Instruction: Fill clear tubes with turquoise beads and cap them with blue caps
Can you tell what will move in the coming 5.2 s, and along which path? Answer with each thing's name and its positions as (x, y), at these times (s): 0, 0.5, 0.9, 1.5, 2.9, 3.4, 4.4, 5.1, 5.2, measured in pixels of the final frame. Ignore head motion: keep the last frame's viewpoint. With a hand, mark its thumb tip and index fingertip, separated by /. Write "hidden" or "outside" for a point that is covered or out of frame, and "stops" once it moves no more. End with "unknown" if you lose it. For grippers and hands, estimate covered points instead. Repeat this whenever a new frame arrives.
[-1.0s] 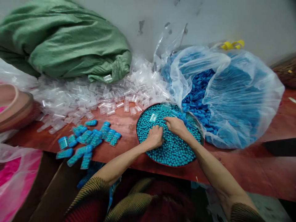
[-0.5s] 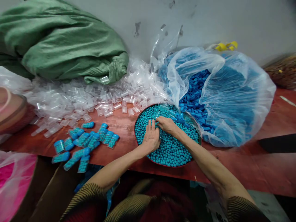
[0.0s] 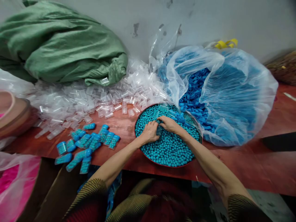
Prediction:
left hand: (158, 135)/(159, 126) (157, 137)/(160, 126) (157, 138)/(160, 126) (163, 139)/(161, 119) (162, 142)/(159, 120) (159, 139)/(158, 134) (157, 141)/(155, 137) (154, 143)/(161, 137) (155, 144)/(161, 136)
right hand: (161, 124)/(156, 121) (155, 115)/(155, 111) (160, 121)/(158, 122) (165, 116)/(163, 110) (162, 130)/(161, 130) (164, 129)/(161, 129) (162, 143)/(159, 140) (161, 135)/(159, 135) (162, 135)/(160, 135)

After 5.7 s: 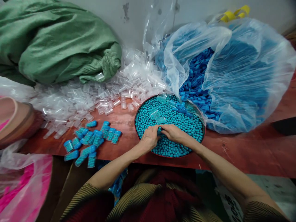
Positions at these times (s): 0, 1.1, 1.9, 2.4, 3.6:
left hand: (158, 137)/(159, 130) (161, 139)/(161, 128) (161, 137)/(159, 121) (160, 135)/(158, 123) (146, 125)/(146, 116)
right hand: (162, 130)/(159, 130) (155, 118)/(155, 116) (158, 116)/(153, 115) (156, 116)/(154, 112) (186, 118)/(183, 117)

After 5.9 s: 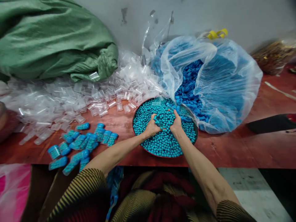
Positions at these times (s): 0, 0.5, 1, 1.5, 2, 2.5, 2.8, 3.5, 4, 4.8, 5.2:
clear plastic tube: hidden (159, 123) (158, 125) (156, 126) (154, 127) (153, 129) (155, 131) (158, 132) (153, 130) (158, 132) (158, 132)
blue cap: hidden hidden hidden hidden hidden hidden hidden hidden (177, 124) (160, 128) (161, 129)
left hand: (164, 130)/(158, 115) (165, 130)/(154, 112) (158, 129)/(156, 124) (158, 129)/(156, 127) (156, 130)/(154, 127) (157, 130)/(156, 128) (158, 133)/(157, 129) (164, 134)/(163, 127) (156, 129)/(154, 125) (162, 132)/(160, 128) (162, 133)/(160, 124)
right hand: (173, 109)/(164, 111) (170, 111)/(164, 112) (165, 125)/(161, 123) (180, 121)/(180, 120) (182, 128)/(175, 124) (173, 125)/(173, 122) (159, 126)/(155, 124) (164, 129)/(162, 131) (176, 123)/(174, 127) (165, 132)/(160, 127) (165, 132)/(160, 129)

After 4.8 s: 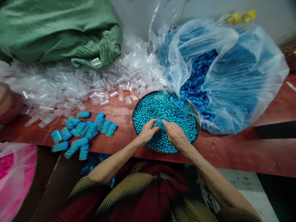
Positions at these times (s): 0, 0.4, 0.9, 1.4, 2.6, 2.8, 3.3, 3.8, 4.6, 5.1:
clear plastic tube: (158, 126) (158, 126) (161, 126) (160, 127) (160, 129) (159, 130) (141, 127) (117, 113) stops
blue cap: (160, 123) (161, 124) (164, 124) (163, 125) (162, 126) (160, 127) (146, 125) (112, 115) stops
left hand: (162, 127)/(161, 122) (162, 128)/(161, 118) (164, 129)/(163, 117) (163, 130)/(164, 118) (165, 131)/(164, 120) (164, 131)/(164, 124) (144, 127)/(145, 122) (154, 122)/(155, 118) (162, 119)/(161, 117) (162, 119)/(160, 117)
right hand: (166, 127)/(160, 122) (165, 127)/(161, 124) (169, 126)/(166, 123) (167, 128)/(164, 126) (153, 144)/(163, 117) (153, 140)/(162, 118) (157, 131)/(157, 118) (177, 117)/(179, 117) (175, 118)/(171, 114) (174, 123)/(169, 121)

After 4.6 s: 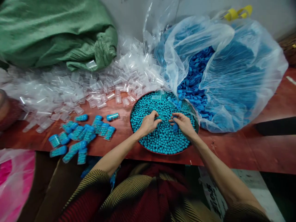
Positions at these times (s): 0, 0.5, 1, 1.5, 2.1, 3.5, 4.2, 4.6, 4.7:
clear plastic tube: (157, 117) (155, 120) (158, 124) (158, 124) (158, 127) (159, 129) (158, 130) (159, 128) (159, 127)
blue cap: (175, 126) (169, 124) (163, 122) (162, 121) (160, 125) (162, 126) (160, 128) (162, 126) (160, 124)
left hand: (160, 120)/(159, 118) (160, 120)/(158, 118) (162, 126)/(161, 120) (161, 125)/(161, 118) (163, 126)/(163, 121) (163, 132)/(163, 121) (161, 130)/(162, 125) (163, 131)/(162, 119) (163, 130)/(162, 118)
right hand: (173, 119)/(169, 115) (173, 124)/(168, 122) (165, 124)/(159, 119) (166, 125)/(162, 121) (166, 130)/(162, 127) (166, 127)/(163, 124) (165, 132)/(163, 128) (163, 128)/(161, 120) (156, 137)/(159, 120)

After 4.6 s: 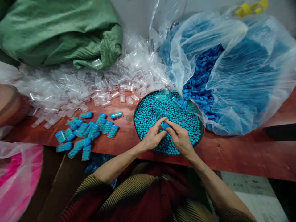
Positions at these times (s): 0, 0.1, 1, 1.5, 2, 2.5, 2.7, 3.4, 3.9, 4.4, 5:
clear plastic tube: (163, 128) (162, 127) (162, 129) (137, 125) (114, 121) stops
blue cap: (166, 126) (164, 124) (164, 125) (141, 124) (120, 123) stops
blue cap: hidden hidden hidden hidden hidden hidden hidden (179, 112) (174, 116) (166, 118) (165, 122)
left hand: (167, 131)/(166, 119) (167, 130)/(166, 118) (165, 130)/(166, 122) (131, 117)/(132, 112) (163, 120)/(163, 113) (165, 119)/(165, 114) (166, 120)/(165, 115) (166, 122)/(166, 119) (164, 120)/(162, 118) (166, 122)/(166, 118) (166, 125)/(167, 120)
right hand: (167, 128)/(165, 119) (160, 137)/(163, 120) (154, 138)/(163, 119) (176, 108)/(176, 102) (177, 118)/(177, 113) (177, 124)/(177, 116) (173, 127)/(174, 119) (180, 116)/(179, 110) (174, 118)/(173, 113) (170, 122)/(165, 115) (169, 127)/(163, 124)

